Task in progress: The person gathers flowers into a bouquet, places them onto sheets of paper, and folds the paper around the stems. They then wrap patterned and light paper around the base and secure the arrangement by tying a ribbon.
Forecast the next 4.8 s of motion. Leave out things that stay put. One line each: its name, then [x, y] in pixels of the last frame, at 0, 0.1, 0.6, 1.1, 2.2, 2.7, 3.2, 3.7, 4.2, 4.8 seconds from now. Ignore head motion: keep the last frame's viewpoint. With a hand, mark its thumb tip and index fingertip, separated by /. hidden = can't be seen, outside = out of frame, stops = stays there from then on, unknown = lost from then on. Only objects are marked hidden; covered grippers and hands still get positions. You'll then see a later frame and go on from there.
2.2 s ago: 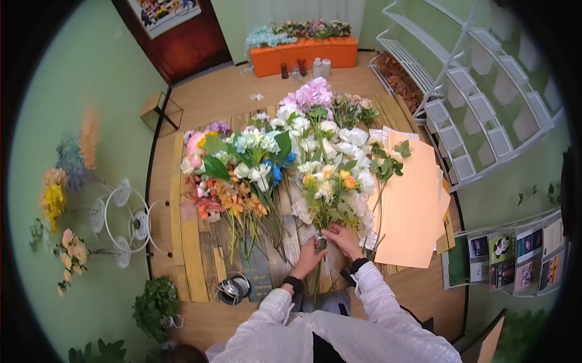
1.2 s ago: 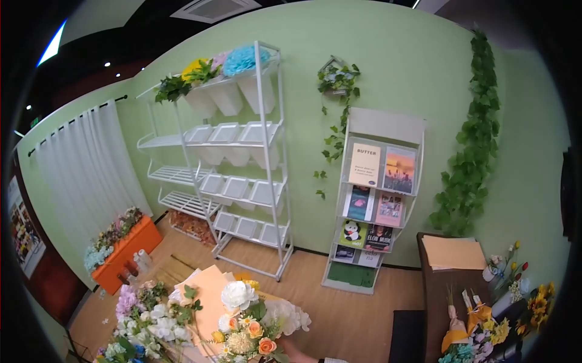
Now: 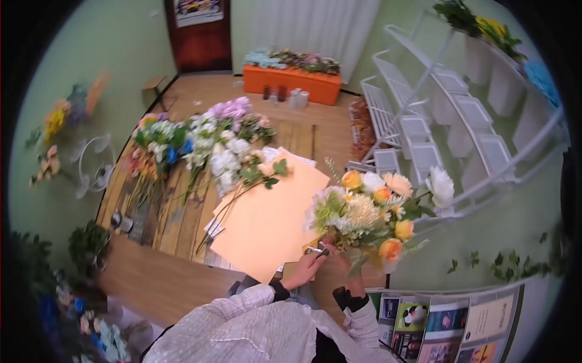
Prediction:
mixed bouquet tied with white ribbon: [368, 218] [344, 193] [141, 236] [143, 206] [131, 207] [133, 206] [138, 202] [139, 205] [142, 198] [142, 198]
leafy peach rose stems: [257, 178] [257, 178] [257, 178] [245, 178] [203, 127] stops
pink peony bunch: [229, 113] [229, 113] [229, 113] [229, 113] [225, 116] [224, 103] [206, 144] [206, 139] [172, 134] [166, 138]
yellow flower stem: hidden hidden hidden hidden hidden hidden [185, 109] [185, 109] [185, 109] [222, 63]
left hand: [322, 258]/[320, 262] [308, 243]/[309, 249] [183, 263]/[184, 273] [168, 237]/[167, 243] [156, 237]/[156, 242] [158, 237]/[157, 242] [161, 235]/[161, 241] [163, 236]/[162, 241] [164, 231]/[163, 235] [161, 228]/[163, 235]
right hand: [329, 255]/[328, 246] [321, 237]/[320, 225] [276, 233]/[277, 231] [230, 196]/[234, 198] [209, 153]/[213, 159] [207, 158]/[209, 160] [189, 206]/[198, 212] [203, 165]/[210, 165] [182, 159]/[191, 147] [224, 122]/[223, 121]

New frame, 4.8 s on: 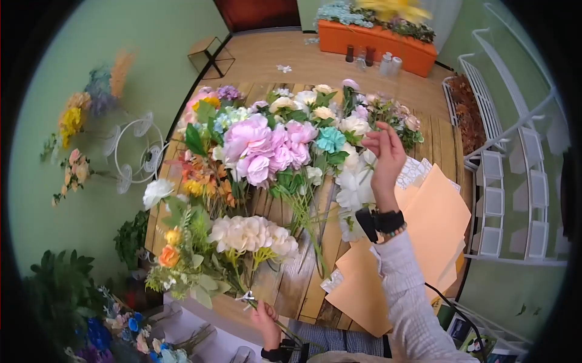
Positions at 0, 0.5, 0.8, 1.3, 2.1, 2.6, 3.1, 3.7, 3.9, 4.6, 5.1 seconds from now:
mixed bouquet tied with white ribbon: [216, 250] [239, 235] [245, 249] [324, 255] [321, 314] [334, 291] [394, 261] [425, 239] [434, 244] [464, 253] [446, 253]
yellow flower stem: [393, 11] [386, 215] [308, 311] [434, 327] hidden hidden hidden hidden hidden hidden hidden
left hand: [259, 300]/[263, 310] [281, 292]/[286, 300] [298, 306]/[307, 312] [352, 305]/[352, 299] [357, 355]/[368, 356] [358, 348]/[368, 351] [379, 339]/[382, 344] [392, 329]/[397, 333] [401, 330]/[409, 328] [413, 330]/[424, 318] [410, 319]/[418, 312]
right hand: [384, 134]/[376, 127] [319, 292]/[315, 291] [326, 314]/[322, 313] [364, 331]/[363, 320] unknown

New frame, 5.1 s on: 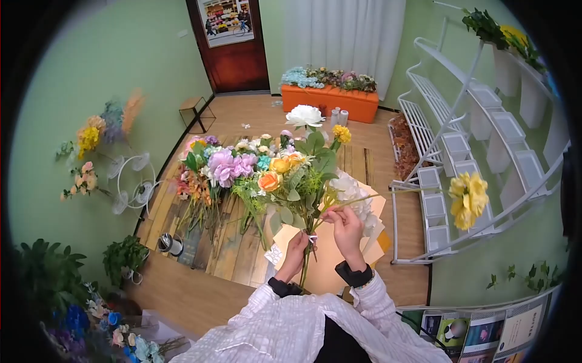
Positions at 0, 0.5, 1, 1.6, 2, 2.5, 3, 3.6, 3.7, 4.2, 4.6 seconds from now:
mixed bouquet tied with white ribbon: [309, 186] [304, 188] [299, 194] [305, 193] [306, 196] [306, 210] [313, 208] [349, 213] [341, 218] [343, 211] [254, 185]
yellow flower stem: [467, 200] [472, 254] [470, 192] [425, 143] [426, 217] [399, 222] [409, 227] [414, 229] [417, 232] [419, 224] [314, 152]
left hand: [304, 233]/[313, 234] [304, 238]/[312, 240] [303, 243]/[312, 243] [307, 243]/[314, 243] [308, 247]/[306, 237] [309, 248]/[310, 246] [322, 258]/[322, 250] [342, 263]/[346, 260] [340, 262]/[342, 257] [317, 248]/[316, 252] [257, 232]/[257, 237]
right hand: [333, 212]/[330, 211] [335, 220]/[332, 219] [326, 221]/[323, 221] [327, 218]/[327, 217] [326, 227]/[327, 225] [335, 233]/[334, 229] [345, 239]/[344, 234] [364, 249]/[365, 244] [362, 245]/[363, 241] [343, 246]/[346, 238] [356, 268]/[357, 268]

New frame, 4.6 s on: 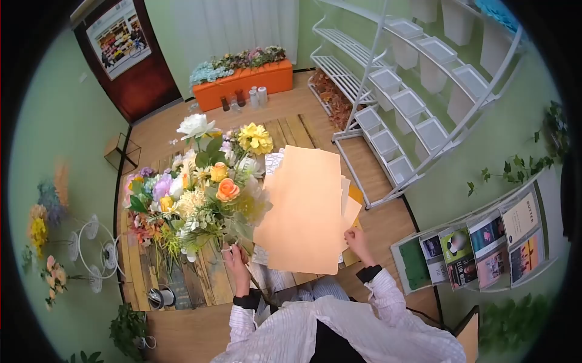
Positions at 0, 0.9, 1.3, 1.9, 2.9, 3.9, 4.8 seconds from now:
mixed bouquet tied with white ribbon: [209, 200] [194, 233] [193, 243] [183, 239] [260, 174] [298, 173] [299, 175]
yellow flower stem: [255, 139] [200, 173] [194, 193] [189, 186] [274, 136] [270, 155] [271, 158]
left hand: [236, 246]/[238, 250] [232, 261]/[236, 271] [231, 274]/[234, 282] [219, 273]/[222, 279] [285, 206]/[287, 212] [315, 198]/[309, 198] [328, 230]/[327, 235]
right hand: [345, 232]/[345, 232] [294, 227]/[300, 219] [264, 242]/[258, 230] [250, 248]/[237, 235] [343, 230]/[349, 224] [336, 228]/[335, 224] [336, 222]/[335, 220]

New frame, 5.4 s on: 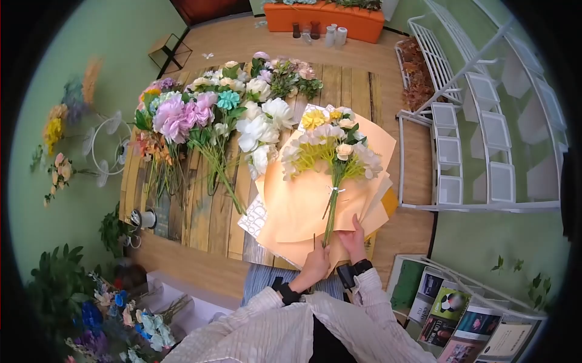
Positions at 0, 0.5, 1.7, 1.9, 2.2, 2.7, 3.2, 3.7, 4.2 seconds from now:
mixed bouquet tied with white ribbon: [335, 159] [334, 164] [326, 142] [332, 143] stops
yellow flower stem: [314, 120] [312, 125] [303, 105] stops
left hand: [328, 246]/[325, 247] [333, 250]/[334, 256] [324, 229]/[327, 233] [328, 229]/[329, 233] [310, 235]/[311, 241] [296, 227]/[302, 230] [307, 226]/[300, 209] [316, 202]/[315, 196] [316, 210]/[292, 190]
right hand: [356, 216]/[346, 212] [357, 215]/[347, 212] [354, 234]/[347, 229] [356, 232]/[347, 227] [342, 233]/[338, 229] [344, 228]/[339, 223] [341, 230]/[341, 225] [345, 219]/[342, 214] [330, 218]/[345, 199]

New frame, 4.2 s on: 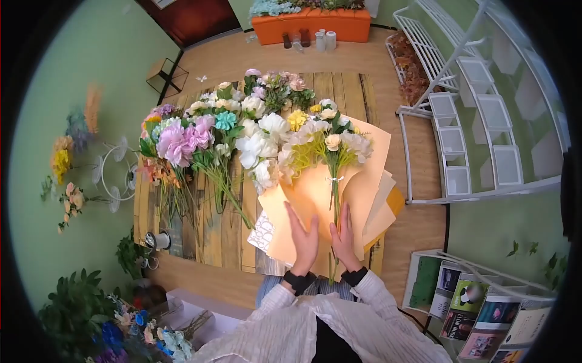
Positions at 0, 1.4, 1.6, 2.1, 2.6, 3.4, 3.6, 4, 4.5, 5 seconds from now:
mixed bouquet tied with white ribbon: [329, 150] [300, 159] [318, 172] [330, 162] [341, 159] [306, 167] [301, 165] [303, 166] [307, 156] [306, 159]
yellow flower stem: [296, 120] [255, 112] [277, 125] [362, 115] [410, 132] [270, 133] [268, 131] [270, 127] [277, 120] [279, 122]
peach wrapping paper sheet: [323, 195] [327, 193] [324, 200] [307, 190] [307, 190] [307, 202] [307, 200] stops
left hand: [317, 218]/[293, 202] [322, 208]/[316, 203] [319, 216]/[313, 208] [327, 216]/[319, 207] [294, 216]/[289, 206] [281, 206]/[278, 205] [282, 211]/[282, 209] [276, 215]/[280, 209] [282, 217]/[286, 212] unknown
right hand: [333, 224]/[347, 205] [342, 228]/[337, 229] [342, 230]/[339, 229] [321, 201]/[329, 204] [326, 196]/[329, 196] [320, 194]/[326, 189] [318, 192]/[317, 189] [317, 194]/[315, 192] [311, 188]/[314, 182] [307, 205]/[319, 187]

